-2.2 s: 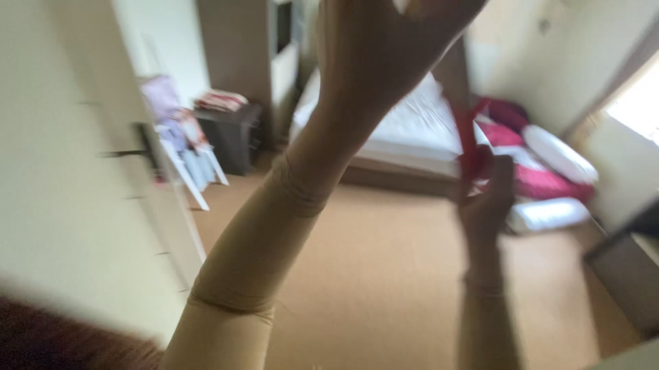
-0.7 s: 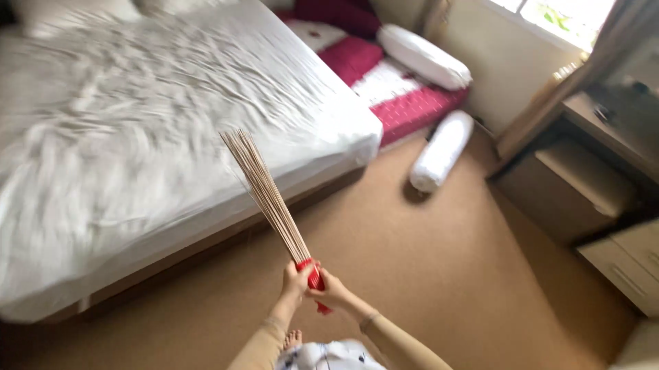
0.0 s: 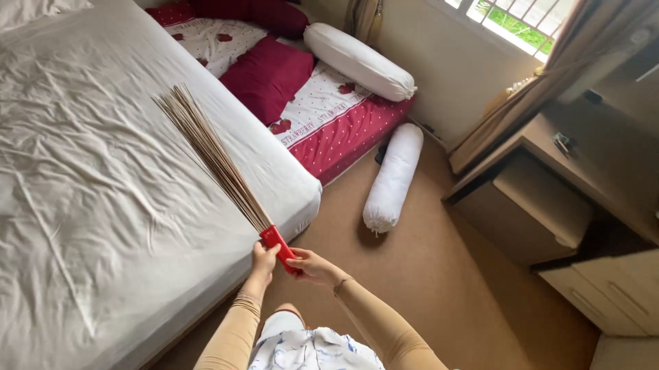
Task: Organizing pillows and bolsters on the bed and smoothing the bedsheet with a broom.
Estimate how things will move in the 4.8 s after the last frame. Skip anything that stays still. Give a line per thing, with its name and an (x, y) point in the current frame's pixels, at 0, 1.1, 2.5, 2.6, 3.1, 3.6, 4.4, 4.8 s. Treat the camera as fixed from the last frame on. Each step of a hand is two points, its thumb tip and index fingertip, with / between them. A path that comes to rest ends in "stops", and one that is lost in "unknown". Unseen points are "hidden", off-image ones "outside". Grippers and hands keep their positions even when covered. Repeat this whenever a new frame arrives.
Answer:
stick broom with red handle: (231, 177) (185, 143) stops
maroon pillow: (268, 77) (268, 77) (311, 97) (331, 107) (429, 128) (435, 150) (435, 124) (435, 124)
white bolster: (358, 62) (358, 62) (358, 62) (358, 62) (358, 62) (358, 62) (356, 41) (346, 58)
left hand: (279, 242)/(272, 238) (263, 129)/(247, 127) (278, 107)/(283, 118) (297, 117)/(301, 124) (397, 110)/(399, 112) (411, 143)/(406, 143) (374, 83)/(363, 90) (373, 84)/(351, 91)
right hand: (285, 260)/(278, 252) (288, 124)/(287, 130) (350, 90)/(343, 102) (371, 99)/(365, 109) (476, 123)/(475, 125) (452, 153)/(453, 156) (389, 86)/(395, 71) (400, 83)/(398, 86)

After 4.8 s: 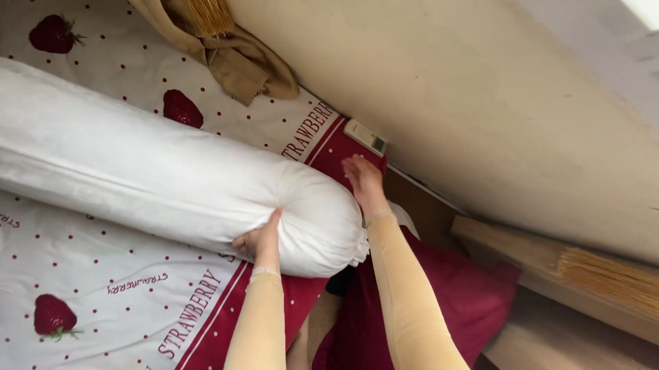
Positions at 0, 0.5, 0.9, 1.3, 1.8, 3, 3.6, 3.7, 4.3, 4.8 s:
white bolster: (170, 175) (185, 185) (212, 203) outside outside hidden hidden hidden hidden hidden
white remote control: (366, 137) (369, 140) (394, 246) outside outside hidden hidden hidden hidden hidden
left hand: (281, 207)/(232, 239) (268, 210)/(219, 251) (264, 228)/(232, 227) outside outside unknown
right hand: (353, 158)/(349, 155) (371, 145)/(369, 143) (405, 247)/(395, 231) outside outside unknown

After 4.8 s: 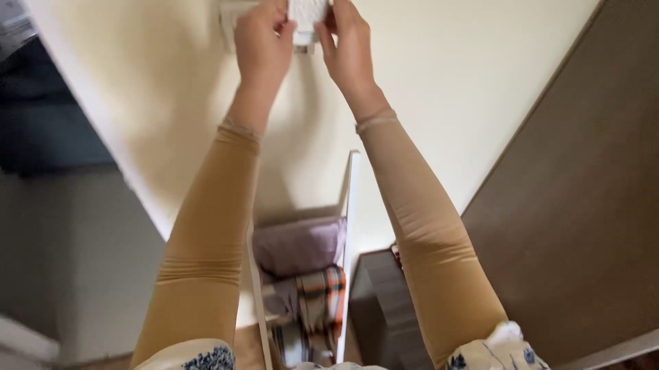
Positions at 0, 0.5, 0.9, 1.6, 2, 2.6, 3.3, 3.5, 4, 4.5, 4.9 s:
white remote control: (307, 14) (300, 8) (299, 36) hidden hidden hidden hidden hidden hidden hidden hidden
left hand: (297, 22)/(295, 8) (291, 8)/outside (283, 35)/(280, 27) outside outside outside outside outside outside outside outside
right hand: (321, 23)/outside (312, 10)/(316, 2) (313, 40)/(315, 32) outside outside outside outside outside outside outside outside

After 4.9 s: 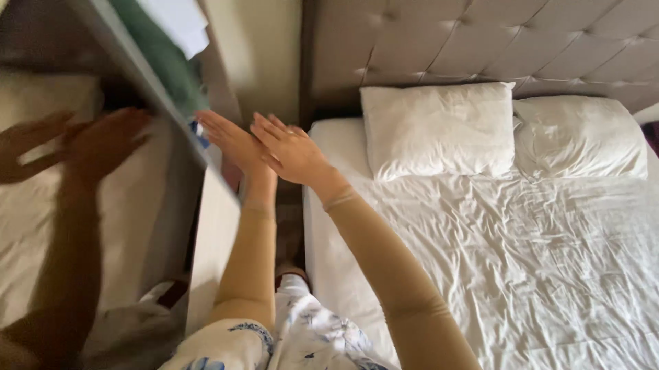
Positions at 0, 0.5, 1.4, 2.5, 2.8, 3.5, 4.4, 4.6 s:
white pillow: (439, 132) (439, 132) (413, 170) (426, 164) (426, 164) (426, 164) (367, 141) (354, 144)
white pillow: (579, 138) (579, 138) (579, 138) (614, 139) (448, 144) (451, 149) (436, 159) (429, 172)
clear water bottle with grey lid: hidden hidden (522, 63) (522, 63) (522, 63) (522, 63) (484, 114) (483, 137)
left hand: (254, 115)/(214, 107) (379, 119)/(376, 106) (449, 162)/(456, 140) (455, 154)/(452, 134) (432, 131)/(427, 126) (439, 131)/(436, 111) (423, 134)/(409, 135) (412, 133)/(400, 144)
right hand: (266, 151)/(256, 123) (402, 156)/(415, 167) (478, 183)/(477, 182) (615, 152)/(640, 149) (370, 155)/(372, 147) (483, 132)/(482, 133) (478, 143)/(475, 149) (477, 156)/(473, 162)

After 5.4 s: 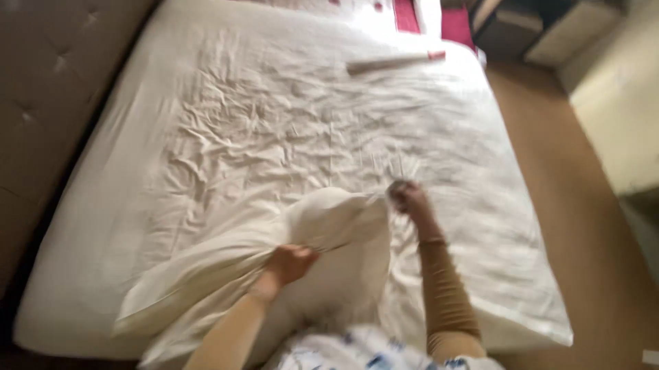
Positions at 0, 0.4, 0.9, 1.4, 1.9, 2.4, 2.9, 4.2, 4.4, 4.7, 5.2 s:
white pillow: (309, 303) (323, 311) (401, 329) (504, 318) (524, 311) (608, 284) (617, 230) (546, 64) (537, 54) (527, 35) outside
white pillow: (247, 257) (282, 256) (353, 260) (429, 269) (440, 259) (531, 251) (547, 200) (513, 51) (502, 38) (496, 25) outside
clear water bottle with grey lid: (399, 193) (479, 234) (603, 243) outside outside outside outside outside outside outside outside
left hand: (316, 256)/(305, 259) (354, 275)/(340, 274) (474, 281)/(461, 279) (524, 287)/(512, 286) (550, 271)/(538, 272) (633, 248)/(622, 252) (642, 192)/(633, 195) (576, 31)/(569, 34) (563, 22)/(557, 25) (549, 2)/(545, 5) outside
right hand: (399, 187)/(393, 185) (491, 233)/(484, 226) (565, 240)/(556, 235) (612, 260)/(604, 257) (643, 262)/(633, 256) outside outside (626, 7)/(623, 6) outside outside outside

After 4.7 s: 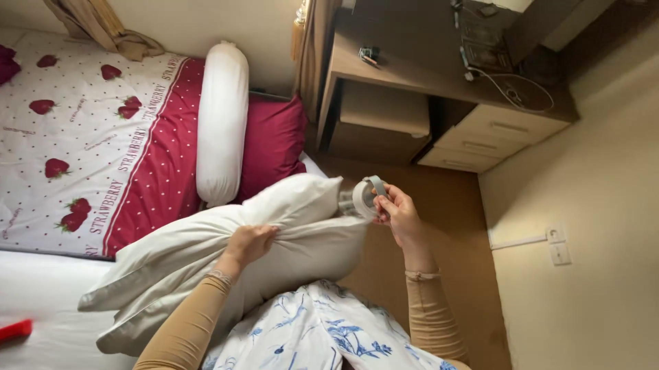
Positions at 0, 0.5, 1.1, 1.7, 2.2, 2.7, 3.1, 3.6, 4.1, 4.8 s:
white pillow: (263, 275) (281, 149) (299, 123) (313, 102) (313, 102) (313, 102) (313, 102) hidden hidden hidden
white pillow: (211, 238) (206, 162) (272, 96) (272, 96) (272, 96) (272, 96) (272, 96) (272, 96) (272, 96) hidden
clear water bottle with grey lid: (362, 199) (378, 38) outside outside outside outside hidden hidden hidden hidden
left hand: (276, 233)/(271, 235) (259, 103)/(254, 113) (310, 58)/(307, 62) (360, 40)/(357, 42) (363, 32)/(360, 31) (273, 108)/(271, 110) (187, 147)/(183, 147) (90, 164)/(76, 164) (16, 134)/outside outside
right hand: (379, 196)/(372, 191) (390, 64)/(383, 62) (401, 17)/(395, 16) outside (375, 3)/outside (269, 104)/(273, 106) (190, 133)/(185, 132) (85, 132)/(67, 125) (19, 90)/(3, 81) outside

